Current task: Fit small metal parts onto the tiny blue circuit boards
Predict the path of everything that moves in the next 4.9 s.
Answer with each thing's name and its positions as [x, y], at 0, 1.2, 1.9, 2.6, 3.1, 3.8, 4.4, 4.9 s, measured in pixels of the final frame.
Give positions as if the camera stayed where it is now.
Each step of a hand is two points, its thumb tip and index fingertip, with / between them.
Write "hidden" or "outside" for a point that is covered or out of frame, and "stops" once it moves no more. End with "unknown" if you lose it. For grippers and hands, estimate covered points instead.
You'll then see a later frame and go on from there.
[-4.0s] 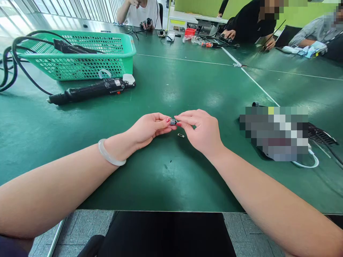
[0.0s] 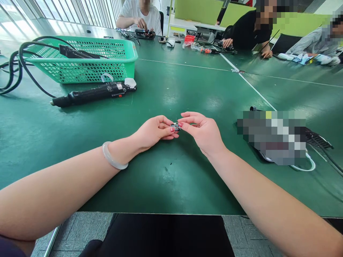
right hand: [179, 124]/[178, 122] [179, 126]/[177, 123] [178, 127]/[176, 128] [179, 128]/[176, 129] [188, 124]/[186, 124] [184, 126]/[184, 130] [181, 126]/[184, 134] [180, 125]/[182, 128]

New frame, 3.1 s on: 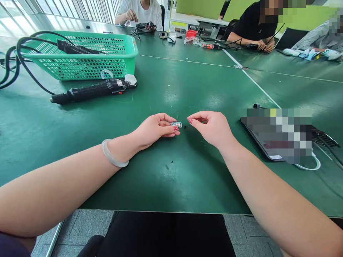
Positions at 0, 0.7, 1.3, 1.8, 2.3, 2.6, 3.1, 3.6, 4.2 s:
left hand: [179, 127]/[175, 123] [178, 125]/[174, 122] [178, 124]/[173, 122] [178, 125]/[174, 123] [178, 125]/[175, 123] [178, 125]/[175, 122] [176, 126]/[175, 122] [175, 124]/[175, 119] [178, 120]/[179, 121]
right hand: [189, 121]/[187, 122] [186, 123]/[186, 128] [182, 123]/[185, 132] [182, 123]/[183, 126] [183, 124]/[178, 124] [182, 125]/[178, 125] [180, 126]/[178, 124] [178, 126]/[180, 119] [175, 127]/[180, 119]

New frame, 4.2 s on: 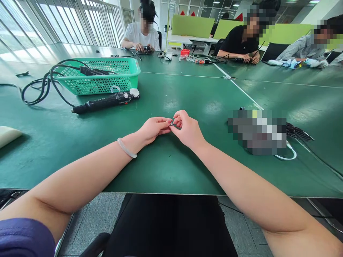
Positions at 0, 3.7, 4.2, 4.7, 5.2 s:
left hand: [173, 122]/[174, 123] [173, 125]/[170, 124] [165, 119]/[162, 121] stops
right hand: [171, 127]/[174, 121] [203, 127]/[195, 129] unknown

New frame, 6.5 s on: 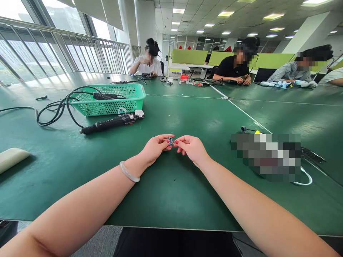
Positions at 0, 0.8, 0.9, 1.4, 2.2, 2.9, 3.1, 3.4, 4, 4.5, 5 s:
tiny blue circuit board: [170, 141] [172, 142] [172, 142] [173, 142] [167, 135] [167, 140] [170, 142] [170, 142] [165, 139] [170, 142] [171, 144]
left hand: [173, 142]/[174, 137] [174, 142]/[178, 138] [174, 142]/[177, 137] [174, 143]/[177, 137] [170, 136]/[171, 132] [165, 139]/[170, 135] [169, 142]/[174, 138] [170, 142]/[172, 140] [163, 137]/[166, 135] [172, 142]/[175, 142] [171, 143]/[175, 144]
right hand: [174, 141]/[175, 144] [175, 140]/[177, 147] [175, 139]/[177, 147] [174, 139]/[178, 147] [175, 136]/[175, 144] [176, 143]/[174, 146] [175, 140]/[174, 143] [174, 141]/[173, 146] [171, 147]/[170, 151] [176, 140]/[173, 145] [176, 140]/[172, 144]

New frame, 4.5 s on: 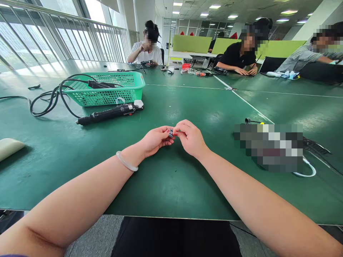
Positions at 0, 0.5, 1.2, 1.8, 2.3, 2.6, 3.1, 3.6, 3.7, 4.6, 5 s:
tiny blue circuit board: [171, 133] [171, 135] [163, 128] [171, 132] [162, 119] [140, 108] [154, 118] [175, 135] stops
small metal clip: [157, 131] [157, 131] [157, 131] [157, 131] [157, 131] [157, 131] [169, 136] [180, 141] [181, 142] [179, 136] hidden
left hand: [172, 133]/[176, 133] [172, 134]/[176, 135] [160, 127]/[161, 124] [170, 132]/[168, 130] [159, 118]/[158, 116] [138, 109]/[136, 107] [151, 118]/[152, 115] [173, 135]/[174, 132] [172, 134]/[173, 132] [177, 140]/[174, 136] [177, 140]/[175, 135]
right hand: [177, 131]/[173, 135] [177, 131]/[172, 135] [167, 141]/[165, 144] [177, 129]/[172, 133] [187, 118]/[181, 117] [202, 116]/[197, 115] [164, 134]/[161, 136] [183, 138]/[179, 141] [184, 137]/[179, 140] [184, 134]/[181, 139] [182, 134]/[179, 139]

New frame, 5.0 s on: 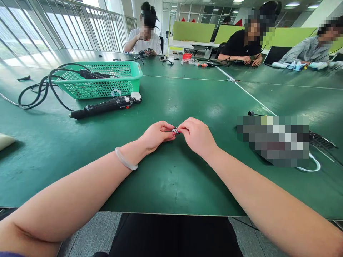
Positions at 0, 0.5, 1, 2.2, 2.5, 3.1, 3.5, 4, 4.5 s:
tiny blue circuit board: [175, 131] [175, 129] [174, 128] [116, 133] [102, 134] [102, 134] [133, 129] [167, 123] [168, 124]
small metal clip: hidden hidden hidden hidden hidden [105, 137] [139, 134] [174, 131] hidden
left hand: [176, 134]/[173, 129] [174, 133]/[172, 128] [174, 128]/[172, 126] [107, 134]/[111, 132] [103, 133]/[104, 133] [103, 133]/[100, 133] [158, 123]/[159, 122] [166, 120]/[169, 119] [168, 125]/[172, 121]
right hand: [181, 128]/[178, 133] [181, 129]/[177, 129] [176, 130]/[174, 130] [181, 126]/[179, 124] [182, 127]/[179, 124] [183, 129]/[178, 125] [182, 129]/[177, 126] [184, 129]/[177, 127] [177, 134]/[174, 133]

